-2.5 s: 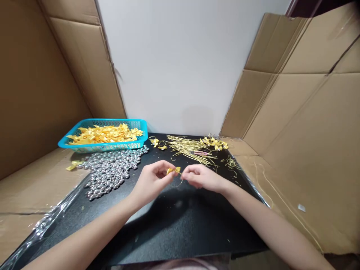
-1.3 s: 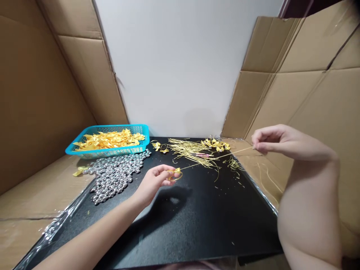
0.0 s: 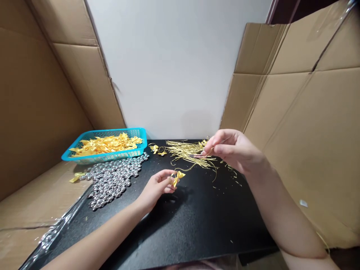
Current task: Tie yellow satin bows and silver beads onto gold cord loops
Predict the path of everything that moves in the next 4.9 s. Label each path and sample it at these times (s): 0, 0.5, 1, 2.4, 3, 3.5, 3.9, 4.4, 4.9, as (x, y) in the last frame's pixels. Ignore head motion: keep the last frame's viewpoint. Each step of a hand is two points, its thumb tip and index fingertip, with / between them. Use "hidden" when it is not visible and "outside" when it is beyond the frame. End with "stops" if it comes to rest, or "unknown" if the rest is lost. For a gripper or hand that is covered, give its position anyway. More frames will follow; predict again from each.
yellow satin bow with silver bead: (178, 178) (183, 183) (176, 179) (162, 162) (166, 164) (167, 164) (158, 159) (153, 159) (153, 159)
gold cord loop: (191, 167) (191, 190) (182, 188) (168, 170) (170, 176) (167, 173) (165, 171) (175, 169) (181, 161)
left hand: (176, 178)/(177, 175) (179, 186)/(180, 185) (173, 179)/(173, 180) (159, 165)/(156, 167) (164, 170)/(159, 171) (164, 166)/(156, 167) (156, 162)/(148, 163) (152, 161)/(146, 161) (153, 161)/(148, 161)
right hand: (214, 152)/(215, 147) (178, 161)/(182, 155) (181, 167)/(180, 163) (158, 192)/(158, 185) (165, 173)/(169, 169) (167, 178)/(171, 178) (176, 184)/(181, 182) (188, 174)/(192, 172) (214, 163)/(210, 164)

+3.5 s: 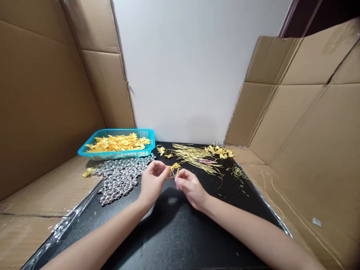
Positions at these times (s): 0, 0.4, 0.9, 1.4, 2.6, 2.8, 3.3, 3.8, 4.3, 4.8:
yellow satin bow with silver bead: (174, 167) (166, 161) (161, 160) (161, 160) (182, 171) (182, 172) (181, 170) stops
gold cord loop: (175, 175) (173, 173) (182, 172) (189, 165) (180, 189) (179, 190) (178, 184) (179, 185) (178, 183) (175, 184)
left hand: (172, 168)/(164, 169) (163, 163)/(156, 164) (159, 162)/(154, 162) (160, 162)/(156, 162) (179, 176)/(180, 173) (181, 175)/(180, 176) (179, 173)/(177, 172) (180, 174)/(179, 170) (178, 172)/(177, 171) (178, 172)/(177, 171)
right hand: (175, 180)/(178, 180) (184, 187)/(189, 186) (196, 178)/(200, 176) (223, 169)/(218, 170) (176, 181)/(179, 182) (176, 181)/(180, 184) (177, 179)/(181, 182) (178, 176)/(182, 179) (187, 165)/(185, 165) (175, 178)/(178, 180)

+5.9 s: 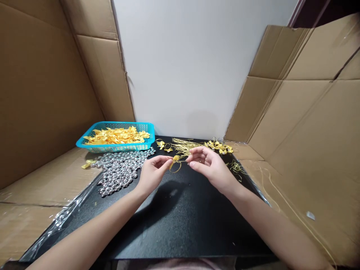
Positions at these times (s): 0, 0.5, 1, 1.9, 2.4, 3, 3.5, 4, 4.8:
yellow satin bow with silver bead: (175, 159) (177, 162) (179, 163) (175, 159) (179, 163) (179, 164) (178, 165) (178, 169) (185, 181)
gold cord loop: (176, 167) (175, 173) (178, 174) (183, 172) (180, 178) (188, 182) (186, 183) (182, 179) (182, 190)
left hand: (174, 161)/(173, 161) (175, 164)/(175, 164) (175, 167)/(177, 168) (173, 163)/(174, 164) (176, 165)/(177, 165) (178, 165)/(177, 165) (178, 168)/(176, 167) (178, 171)/(177, 169) (184, 181)/(184, 184)
right hand: (189, 164)/(191, 153) (178, 171)/(178, 170) (181, 170)/(181, 173) (193, 156)/(190, 157) (179, 168)/(181, 171) (182, 166)/(181, 170) (182, 168)/(181, 172) (189, 174)/(190, 179) (178, 176)/(182, 178)

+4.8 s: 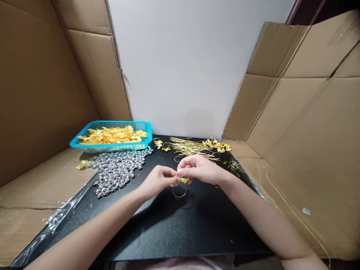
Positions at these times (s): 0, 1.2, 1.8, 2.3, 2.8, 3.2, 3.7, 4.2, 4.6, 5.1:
yellow satin bow with silver bead: (183, 180) (183, 180) (185, 189) (182, 178) (174, 165) (172, 161) (175, 171) (176, 170) (177, 172) (175, 170)
gold cord loop: (179, 190) (180, 186) (181, 196) (178, 186) (175, 174) (171, 175) (178, 188) (180, 188) (177, 187) (176, 184)
left hand: (182, 180)/(182, 183) (182, 181)/(182, 182) (185, 190)/(186, 192) (179, 178)/(180, 181) (172, 165)/(172, 164) (170, 162)/(170, 160) (179, 173)/(178, 175) (180, 172)/(179, 173) (178, 168)/(178, 169) (177, 168)/(175, 167)
right hand: (175, 175)/(179, 177) (185, 162)/(188, 165) (177, 170)/(180, 173) (176, 175)/(182, 177) (180, 183)/(184, 184) (203, 192)/(189, 186) (171, 170)/(168, 167) (177, 169)/(174, 168) stops

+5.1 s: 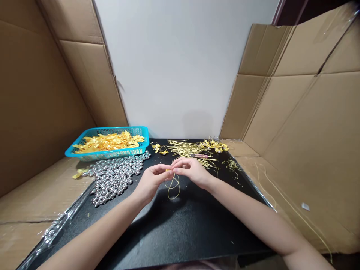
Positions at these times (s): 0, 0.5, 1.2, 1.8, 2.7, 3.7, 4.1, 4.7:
yellow satin bow with silver bead: (172, 173) (170, 173) (172, 169) (171, 172) (178, 174) (186, 186) (185, 184) (188, 188)
gold cord loop: (174, 188) (175, 188) (183, 184) (177, 185) (180, 185) (184, 189) stops
left hand: (174, 172)/(173, 170) (173, 170)/(172, 167) (176, 170)/(174, 170) (177, 173)/(171, 173) (178, 175)/(176, 174) (190, 189)/(184, 185) (189, 187)/(181, 184) (192, 191)/(184, 188)
right hand: (172, 171)/(172, 171) (172, 173)/(173, 172) (174, 170)/(174, 169) (173, 172)/(174, 171) (179, 157)/(180, 156) (183, 151)/(184, 149) (178, 161)/(177, 159) (184, 150)/(183, 147)

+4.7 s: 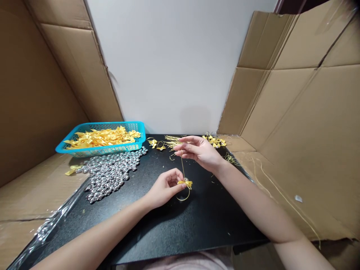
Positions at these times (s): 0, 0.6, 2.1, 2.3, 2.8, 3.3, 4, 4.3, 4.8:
gold cord loop: (183, 186) (183, 184) (183, 192) (182, 192) (184, 192) (186, 193) (183, 191) stops
left hand: (189, 186)/(181, 183) (190, 186)/(182, 184) (188, 184)/(185, 175) (188, 185)/(180, 177) (187, 185)/(180, 176) (188, 184)/(180, 179) (189, 183)/(177, 179) stops
right hand: (181, 145)/(180, 142) (173, 138)/(172, 134) (183, 173)/(186, 181) (180, 180)/(180, 181) (181, 177)/(182, 181) (181, 180)/(182, 182) (179, 176)/(180, 178) (180, 173)/(182, 175) (179, 172)/(185, 173)

